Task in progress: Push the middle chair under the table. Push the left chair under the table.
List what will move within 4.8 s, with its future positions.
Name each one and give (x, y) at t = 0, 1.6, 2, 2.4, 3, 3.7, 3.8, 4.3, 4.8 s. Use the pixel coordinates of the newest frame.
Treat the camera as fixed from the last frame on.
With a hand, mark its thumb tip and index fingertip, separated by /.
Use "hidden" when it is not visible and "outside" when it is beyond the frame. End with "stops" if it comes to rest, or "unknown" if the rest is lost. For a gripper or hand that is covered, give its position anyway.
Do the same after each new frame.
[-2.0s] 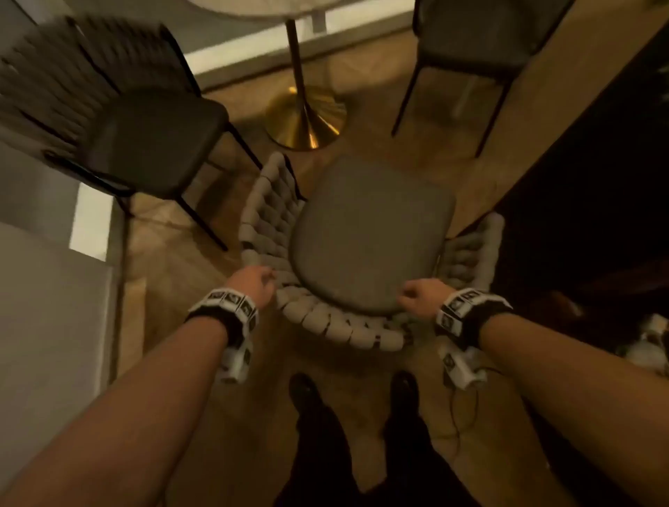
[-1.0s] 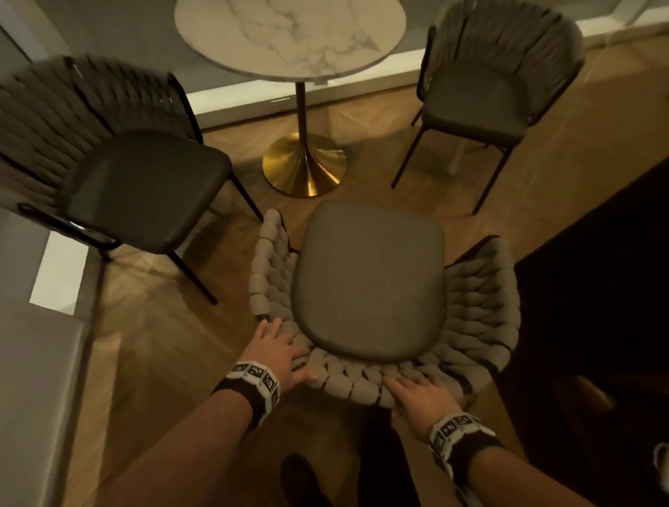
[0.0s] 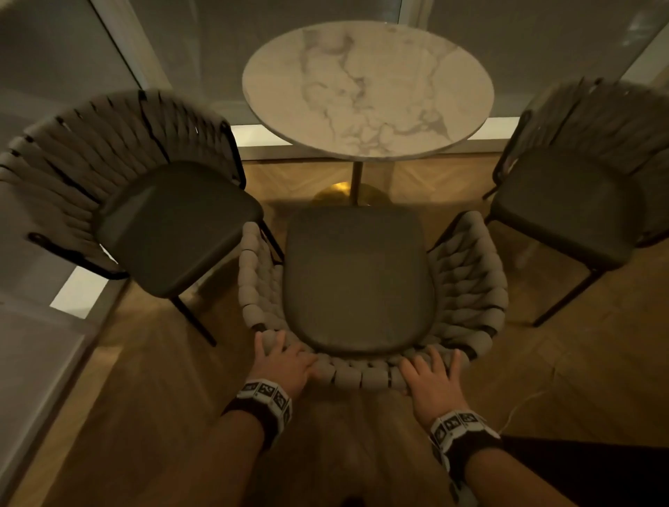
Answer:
gray woven-back chair: (363, 295) (368, 249) stops
gray woven-back chair: (152, 204) (152, 204) (152, 204) (152, 204) (163, 208) (173, 211) (176, 202) (173, 155) (182, 159)

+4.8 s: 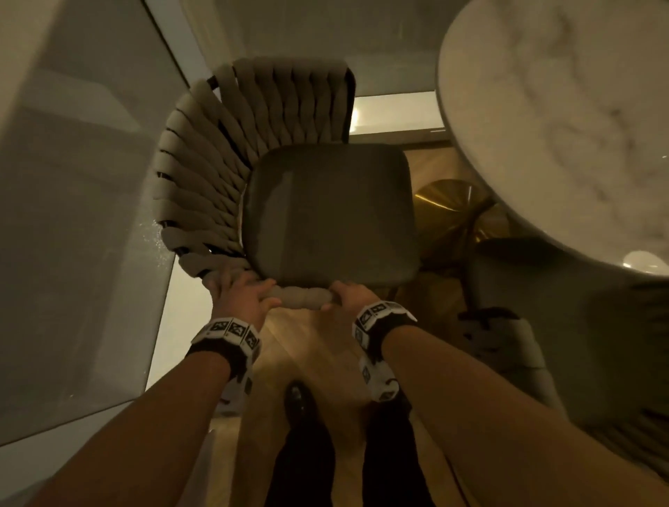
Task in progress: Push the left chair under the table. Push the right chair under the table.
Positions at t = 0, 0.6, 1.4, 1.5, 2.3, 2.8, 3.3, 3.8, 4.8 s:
gray woven-back chair: (293, 199) (331, 178) (337, 178) (339, 180) (366, 198) (366, 198) (366, 198) (366, 198) hidden
left hand: (277, 299)/(275, 281) (337, 269)/(335, 257) (343, 269)/(334, 255) (348, 269)/(335, 254) unknown
right hand: (323, 305)/(331, 291) (385, 275)/(386, 260) (393, 277)/(394, 258) (401, 278)/(402, 257) unknown

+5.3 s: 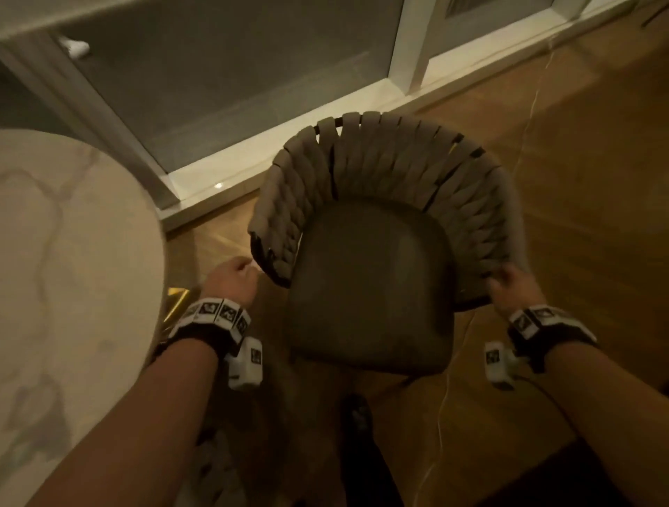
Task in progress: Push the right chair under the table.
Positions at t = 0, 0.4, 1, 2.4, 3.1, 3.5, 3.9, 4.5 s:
gray woven-back chair: (376, 256) (377, 249) (337, 225) (271, 217) (256, 223) (248, 225) (246, 221) (242, 234)
left hand: (255, 266)/(250, 259) (301, 236)/(254, 216) (446, 276)/(422, 258) (280, 325)/(281, 302) (270, 329)/(262, 307) (273, 328)/(261, 306) (272, 321)/(266, 302) (262, 347)/(262, 327)
right hand: (488, 281)/(495, 273) (498, 245)/(517, 252) (450, 256)/(442, 271) (323, 269)/(346, 284) (315, 283)/(335, 292) (323, 260)/(343, 264) (333, 238)/(356, 222) (325, 266)/(343, 249)

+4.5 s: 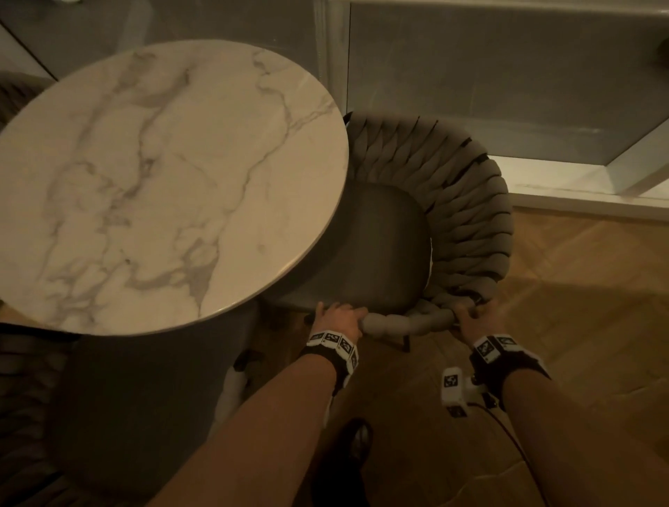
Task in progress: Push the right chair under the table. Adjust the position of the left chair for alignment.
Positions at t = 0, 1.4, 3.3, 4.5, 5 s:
gray woven-back chair: (19, 94) (19, 94) (19, 94) (19, 94) outside
gray woven-back chair: (397, 232) (387, 250) stops
left hand: (357, 331)/(365, 315) outside unknown
right hand: (449, 306)/(472, 302) outside unknown

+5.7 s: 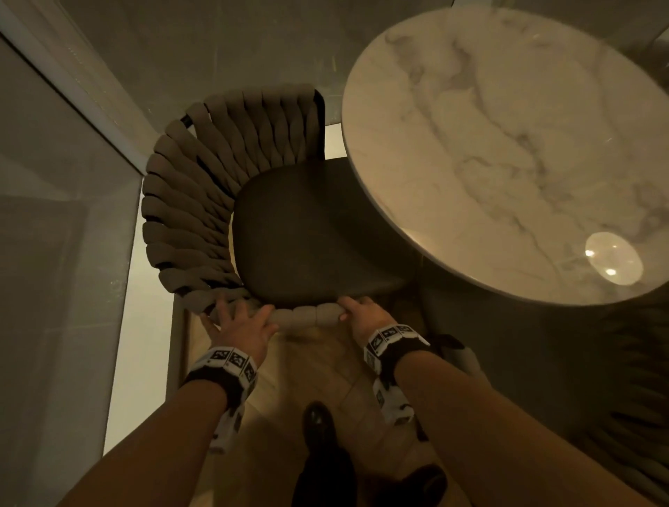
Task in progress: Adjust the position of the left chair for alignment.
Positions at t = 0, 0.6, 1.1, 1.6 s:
gray woven-back chair: (544, 361) (544, 361) (544, 361) (542, 380)
gray woven-back chair: (287, 214) (293, 215) (299, 226) (360, 261)
left hand: (274, 319)/(271, 304) (280, 320)/(278, 305) (328, 345)/(326, 314) (508, 412)/(467, 377)
right hand: (345, 317)/(337, 299) (349, 314)/(345, 298) (409, 348)/(399, 341) outside

